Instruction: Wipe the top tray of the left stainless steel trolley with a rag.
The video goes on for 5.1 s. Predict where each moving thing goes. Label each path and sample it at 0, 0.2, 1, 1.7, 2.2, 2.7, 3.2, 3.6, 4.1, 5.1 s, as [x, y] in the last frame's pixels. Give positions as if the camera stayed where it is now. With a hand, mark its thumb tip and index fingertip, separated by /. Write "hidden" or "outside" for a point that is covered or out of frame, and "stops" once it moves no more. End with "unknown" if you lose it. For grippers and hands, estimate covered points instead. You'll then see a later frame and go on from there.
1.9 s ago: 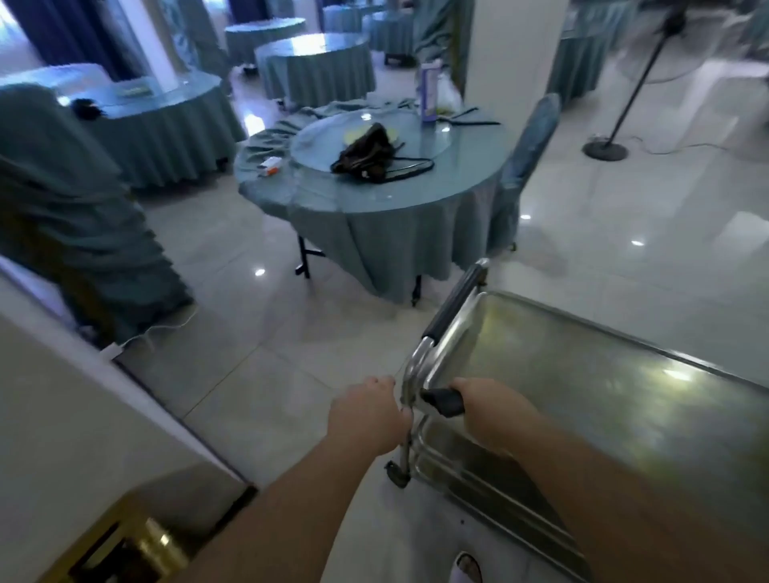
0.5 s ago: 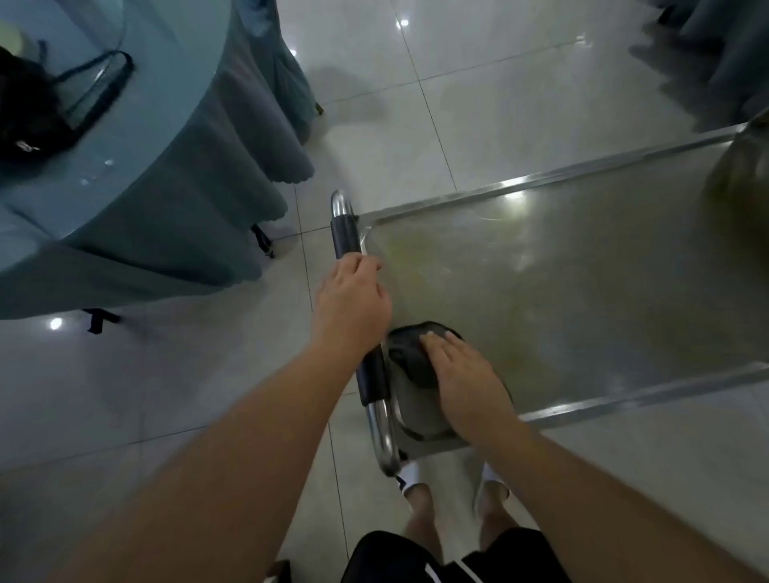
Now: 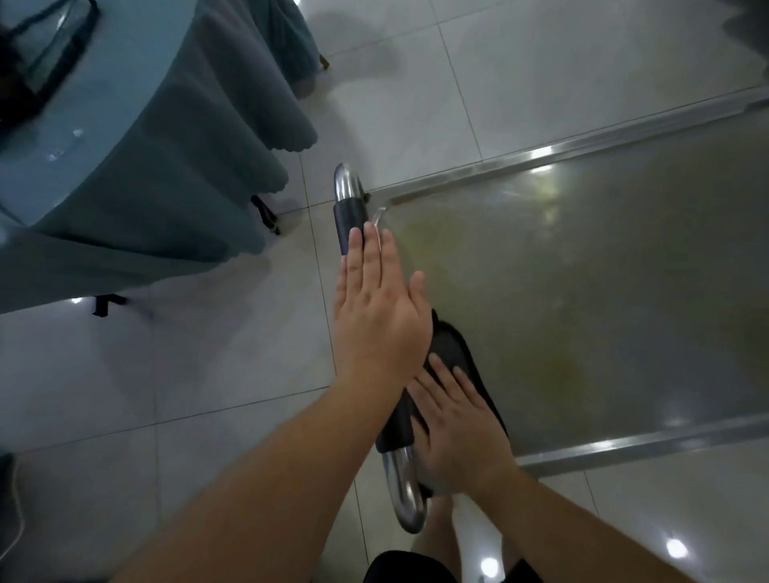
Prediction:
dark grey rag: [451, 367] [432, 278] [484, 407] [444, 193] [553, 373] [527, 201] [591, 290] [638, 327] [586, 171] [650, 151]
left hand: [413, 271]/[376, 229] [407, 274]/[377, 228] [411, 270]/[377, 224] [421, 268]/[380, 229] [430, 267]/[391, 231] [425, 267]/[388, 229] [433, 267]/[390, 229] [429, 269]/[387, 233] stops
right hand: [412, 413]/[409, 373] [389, 325]/[397, 277] [474, 453]/[465, 403] [422, 214]/[427, 183] [541, 415]/[536, 367] [504, 224]/[510, 193] [572, 325]/[569, 284] [619, 358]/[613, 316] [560, 194]/[563, 165] [628, 173]/[628, 145]

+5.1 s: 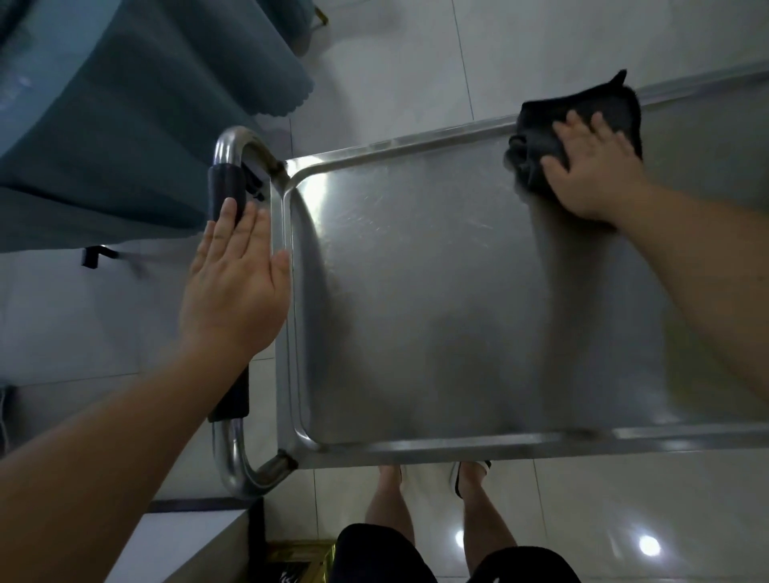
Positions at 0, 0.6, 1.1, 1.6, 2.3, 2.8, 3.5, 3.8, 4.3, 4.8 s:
dark grey rag: [577, 136] [592, 380] [330, 429] [571, 295] [588, 231] [317, 289] [330, 192] [348, 220] [490, 128] [305, 194]
right hand: [547, 159]/[561, 128] [564, 414]/[577, 364] [313, 472]/[309, 420] [523, 312]/[562, 286] [552, 247]/[583, 218] [283, 338]/[275, 292] [303, 216]/[318, 181] [338, 257]/[331, 224] [448, 128]/[486, 109] [279, 237]/[277, 196]

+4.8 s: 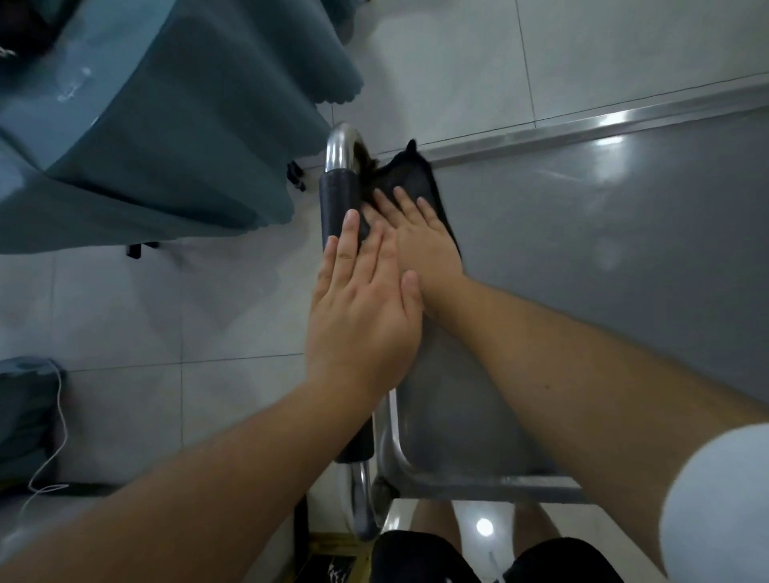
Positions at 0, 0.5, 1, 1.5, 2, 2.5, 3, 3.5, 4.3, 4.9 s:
dark grey rag: [402, 198] [415, 401] [545, 407] [635, 403] outside outside [758, 354] outside outside [700, 129]
left hand: [407, 269]/[381, 220] [405, 263]/[383, 221] [429, 279]/[414, 229] [523, 334]/[502, 288] [666, 315]/[626, 280] [657, 312]/[630, 268] [654, 316]/[621, 269] [654, 318]/[621, 270] stops
right hand: [373, 246]/[370, 199] [396, 453]/[387, 401] [528, 459]/[520, 399] [611, 443]/[608, 386] outside outside [732, 400]/[723, 340] outside outside [676, 175]/[666, 126]

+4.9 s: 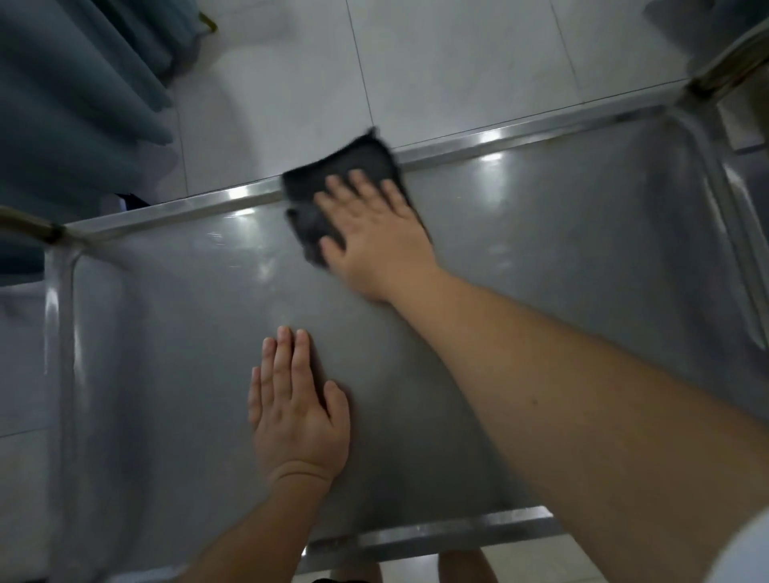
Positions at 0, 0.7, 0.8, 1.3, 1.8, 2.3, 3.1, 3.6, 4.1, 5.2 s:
dark grey rag: [346, 196] [567, 121] [606, 113] [643, 103] [711, 257] [747, 439] [605, 134] [575, 442] [515, 139] [370, 175]
right hand: [326, 240]/[325, 192] [543, 131]/[555, 93] [578, 125]/[594, 88] [623, 113]/[639, 75] [682, 286]/[702, 243] [707, 477]/[720, 420] [577, 160]/[593, 117] [577, 504]/[557, 440] [492, 155]/[505, 109] [357, 201]/[357, 156]

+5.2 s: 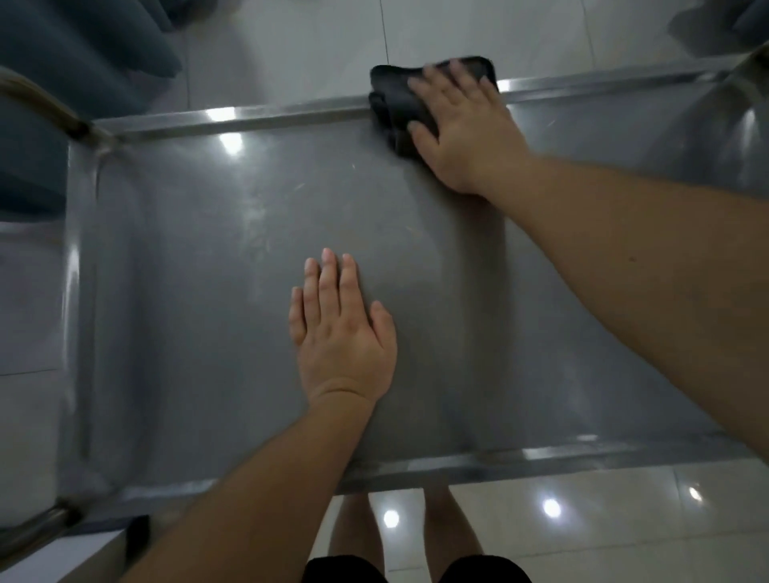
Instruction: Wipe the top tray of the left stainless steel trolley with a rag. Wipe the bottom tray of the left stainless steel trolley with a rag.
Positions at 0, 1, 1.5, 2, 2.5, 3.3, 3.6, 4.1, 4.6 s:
dark grey rag: [430, 103] [360, 299] [365, 242] [380, 452] [356, 556] outside outside outside [276, 474]
left hand: [370, 302]/[338, 257] [273, 335]/[261, 280] [273, 335]/[263, 281] [269, 357]/[259, 304] outside/[243, 517] outside outside outside [196, 507]/[174, 478]
right hand: [415, 128]/[416, 84] [379, 345]/[352, 305] [346, 294]/[361, 234] [373, 520]/[368, 442] outside/[350, 546] outside outside outside [274, 490]/[280, 451]

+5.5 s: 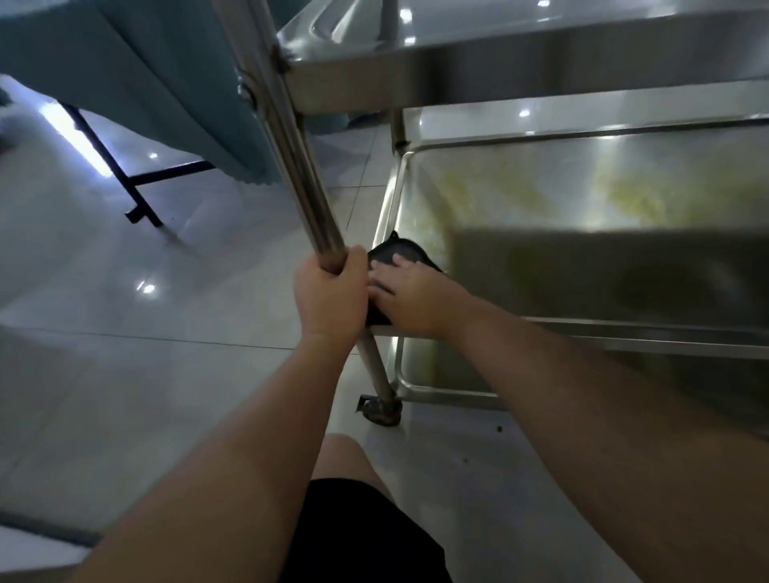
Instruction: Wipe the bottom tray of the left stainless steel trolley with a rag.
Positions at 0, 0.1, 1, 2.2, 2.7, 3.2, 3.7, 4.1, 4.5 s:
dark grey rag: [396, 267] [403, 280] [396, 230] [390, 240] [437, 293] [544, 299] [693, 307] outside outside
left hand: [357, 253]/[357, 274] [358, 258]/[356, 278] [355, 258]/[348, 280] [359, 253]/[352, 274] [357, 254]/[351, 277] [422, 351]/[398, 330] [593, 331]/[588, 299] [736, 362]/[711, 300] outside
right hand: [369, 290]/[364, 276] [386, 308]/[378, 289] [386, 248]/[383, 222] [377, 245]/[371, 232] [424, 313]/[416, 286] [536, 330]/[522, 295] [693, 345]/[673, 314] outside outside

